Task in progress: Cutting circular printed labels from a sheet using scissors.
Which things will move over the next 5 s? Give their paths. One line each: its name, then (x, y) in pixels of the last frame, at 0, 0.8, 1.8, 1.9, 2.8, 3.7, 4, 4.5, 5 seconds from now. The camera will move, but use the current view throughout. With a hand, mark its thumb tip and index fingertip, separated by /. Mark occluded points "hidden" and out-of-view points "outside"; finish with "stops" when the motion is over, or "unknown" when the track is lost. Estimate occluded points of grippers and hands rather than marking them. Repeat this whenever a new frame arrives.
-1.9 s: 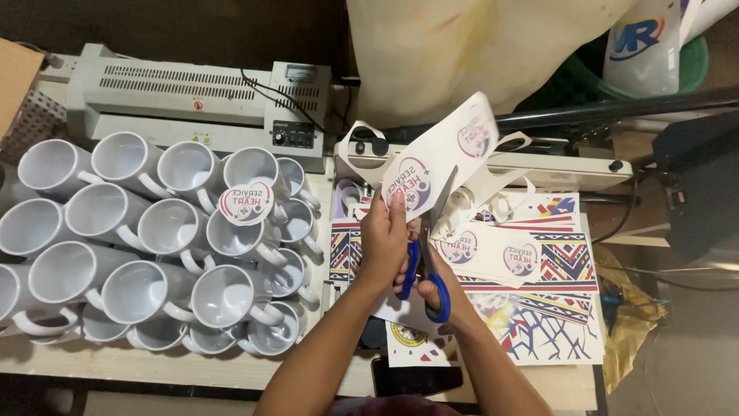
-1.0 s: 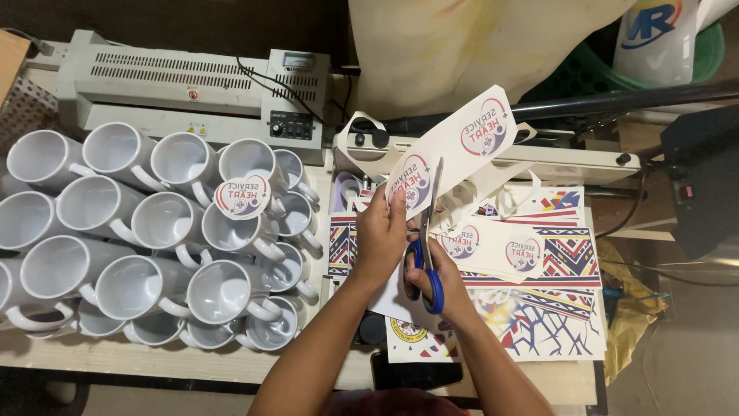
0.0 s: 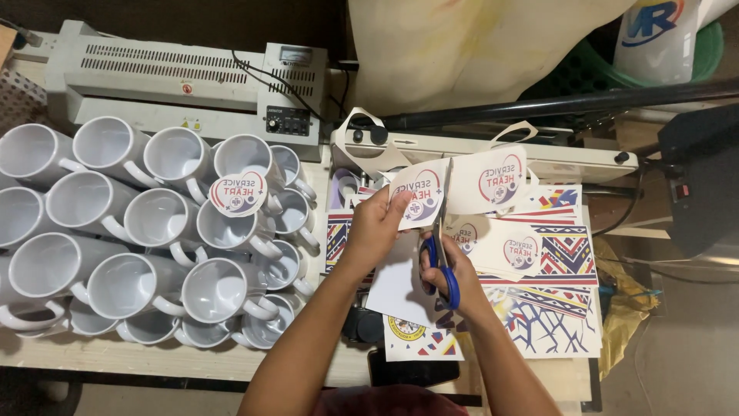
blue-handled scissors: (439, 245) (451, 227) (454, 225) (455, 224) (456, 226) (442, 228) (441, 226) (450, 226) (451, 227)
round Service Heart label: (419, 194) (423, 191) (408, 177) (411, 172) (411, 177) (422, 189) (417, 187) (415, 197) (416, 200)
paper strip with Service Heart label: (500, 180) (500, 196) hidden hidden hidden hidden hidden hidden hidden
left hand: (408, 195)/(415, 196) (414, 184)/(420, 192) (393, 154)/(398, 155) (376, 154)/(383, 156) (392, 180)/(399, 185) (405, 185)/(409, 194) (401, 185)/(407, 189) (400, 192)/(404, 196) (398, 193)/(403, 196)
right hand: (424, 271)/(423, 237) (440, 260)/(434, 224) (450, 263)/(447, 222) (447, 261)/(443, 223) (452, 267)/(448, 225) (461, 258)/(421, 227) (445, 259)/(423, 227) (454, 265)/(437, 225) (459, 269)/(437, 228)

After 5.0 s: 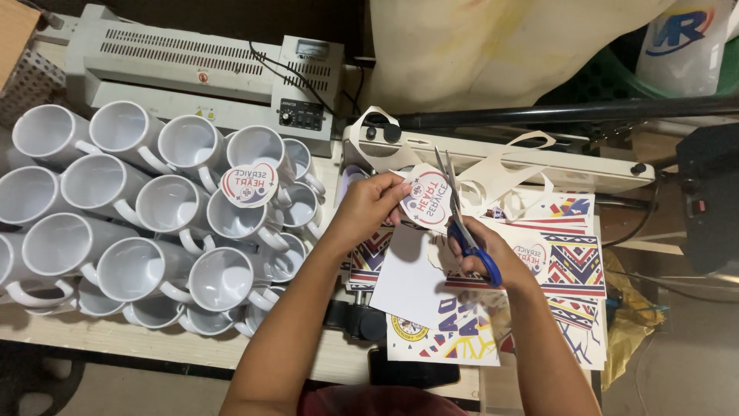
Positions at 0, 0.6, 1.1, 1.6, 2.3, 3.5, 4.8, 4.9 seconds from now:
round Service Heart label: (426, 198) (411, 198) (402, 201) (408, 189) (419, 193) (420, 202) (417, 208) (416, 208)
left hand: (409, 189)/(413, 193) (399, 176)/(402, 174) (398, 176)/(402, 170) (411, 189)/(412, 189) (423, 193)/(423, 195) (423, 200)/(418, 205) stops
right hand: (466, 268)/(445, 227) (456, 274)/(444, 231) (449, 282)/(443, 240) (451, 277)/(440, 236) (458, 271)/(439, 228) (459, 274)/(447, 234) (463, 284)/(441, 239) (460, 283)/(443, 240)

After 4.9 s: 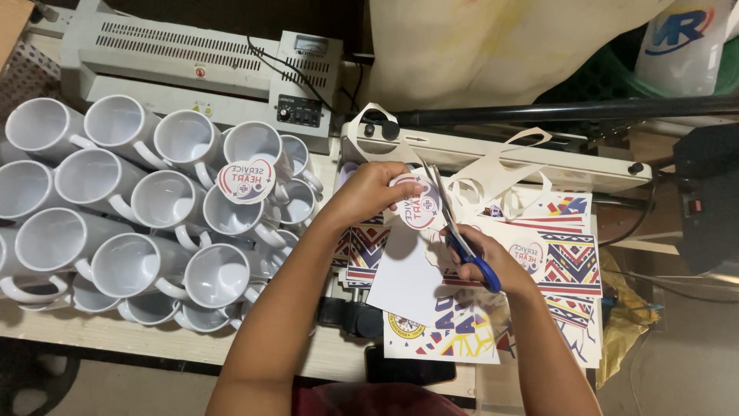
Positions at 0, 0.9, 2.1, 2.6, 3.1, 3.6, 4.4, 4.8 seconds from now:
blue-handled scissors: (455, 233) (456, 232) (470, 221) (310, 152) (268, 148) (288, 150) (400, 173) (510, 206)
round Service Heart label: (416, 202) (414, 187) (414, 218) (266, 171) (244, 178) (252, 178) (257, 172) (245, 170)
paper strip with Service Heart label: (439, 243) (437, 238) (408, 188) stops
left hand: (421, 189)/(417, 194) (410, 191)/(407, 200) (408, 214)/(402, 213) (248, 161)/(247, 149) (243, 214)/(233, 153) (237, 211)/(241, 157) (261, 202)/(256, 152) (432, 252)/(428, 216)
right hand: (459, 278)/(442, 236) (450, 273)/(446, 231) (453, 256)/(457, 216) (289, 171)/(298, 141) (256, 178)/(263, 147) (265, 174)/(281, 144) (377, 191)/(394, 164) (485, 218)/(502, 199)

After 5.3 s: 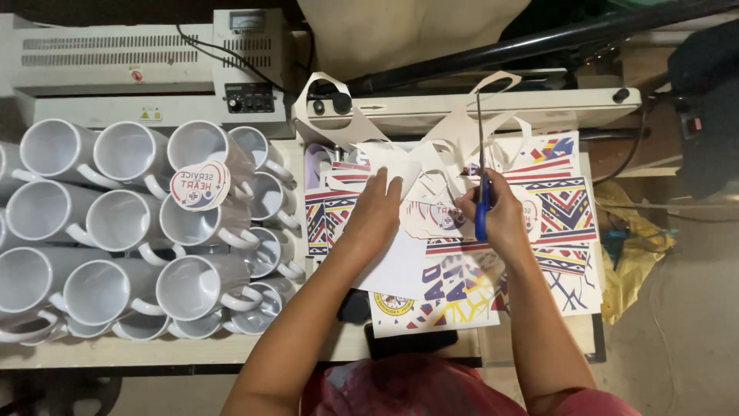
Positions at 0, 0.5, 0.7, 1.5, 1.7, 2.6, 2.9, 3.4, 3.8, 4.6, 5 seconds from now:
blue-handled scissors: (483, 179) (455, 168) (446, 159) (424, 216) (378, 251) (378, 220) (384, 219) (384, 217) (380, 217) (391, 208) (388, 203)
paper strip with Service Heart label: (395, 168) (401, 131) (407, 140) (341, 149) (340, 145) (356, 146) (360, 145) (368, 152) (374, 155) (389, 159) (385, 156)
left hand: (387, 208)/(397, 179) (359, 172)/(363, 170) (366, 180)/(368, 177) (319, 165)/(321, 154) (318, 165)/(318, 151) (332, 167)/(332, 158) (334, 167)/(336, 158) (344, 170)/(346, 163) (351, 176)/(354, 168) (374, 183)/(376, 181) (369, 179)/(370, 170)
right hand: (459, 200)/(476, 174) (422, 193)/(440, 161) (415, 185)/(429, 156) (405, 257)/(402, 210) (375, 296)/(363, 237) (373, 269)/(367, 219) (376, 268)/(374, 220) (386, 268)/(371, 216) (396, 263)/(363, 221) (408, 250)/(376, 225) (392, 242)/(373, 207)

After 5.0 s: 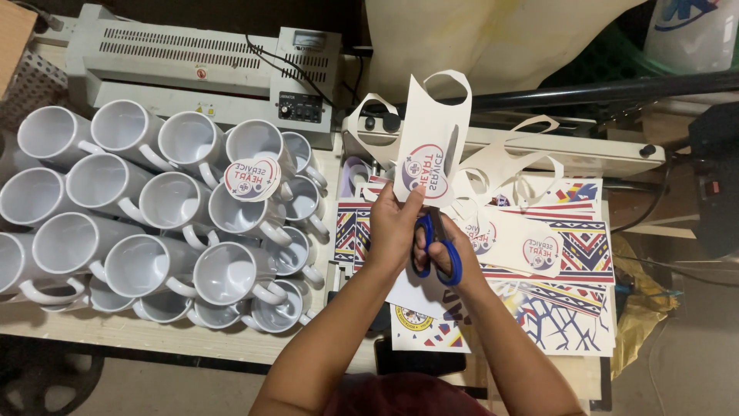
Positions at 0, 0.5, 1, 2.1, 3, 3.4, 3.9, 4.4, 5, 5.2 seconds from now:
blue-handled scissors: (435, 211) (443, 214) (446, 212) (456, 222) (461, 231) (456, 231) (440, 234) (446, 230) (442, 233) (442, 234)
paper strip with Service Heart label: (425, 172) (417, 169) (418, 175) (414, 182) (411, 190) (407, 190) (402, 182) (411, 184) stops
left hand: (420, 187)/(421, 180) (407, 182)/(405, 176) (409, 188)/(409, 180) (394, 181)/(401, 185) (396, 183)/(397, 188) (386, 168)/(392, 169) (406, 188)/(421, 201) (412, 189)/(423, 201) (409, 188)/(409, 206) (405, 186)/(401, 208)
right hand: (439, 246)/(416, 215) (430, 249)/(428, 213) (443, 245)/(430, 212) (459, 262)/(443, 223) (469, 271)/(448, 228) (455, 276)/(446, 233) (437, 275)/(425, 234) (441, 265)/(431, 229) (444, 269)/(426, 229) (438, 269)/(429, 233)

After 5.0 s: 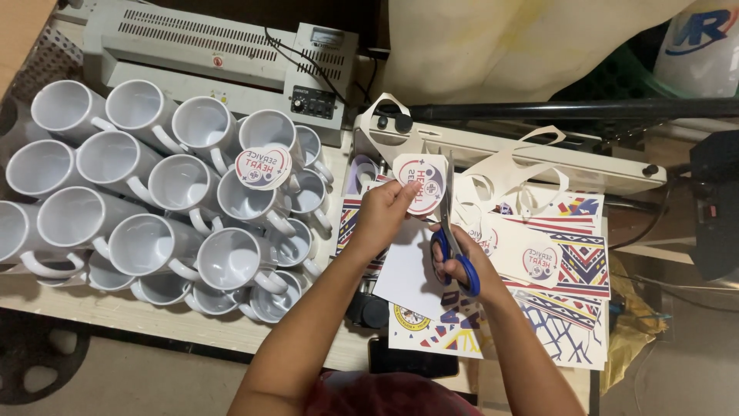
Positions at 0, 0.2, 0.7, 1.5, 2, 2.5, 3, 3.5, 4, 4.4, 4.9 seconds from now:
blue-handled scissors: (447, 231) (446, 233) (446, 237) (447, 239) (449, 236) (449, 232) (460, 217) (463, 213) (451, 220) stops
paper strip with Service Heart label: (420, 186) (419, 185) (418, 186) (416, 186) (422, 192) (421, 187) (429, 170) (426, 164) (415, 165) (421, 167) (423, 170)
left hand: (418, 185)/(415, 203) (413, 183)/(408, 205) (418, 180)/(397, 200) (413, 176)/(413, 184) (422, 183)/(417, 193) (420, 178)/(415, 186) (433, 162)/(420, 174) (420, 143)/(420, 149) (423, 164)/(425, 167) (427, 167)/(430, 168) (430, 169)/(431, 167)
right hand: (448, 266)/(430, 227) (441, 267)/(433, 232) (445, 277)/(432, 235) (439, 278)/(433, 239) (452, 275)/(432, 234) (446, 272)/(436, 233) (457, 253)/(446, 216) (455, 252)/(447, 216) (443, 258)/(436, 222) stops

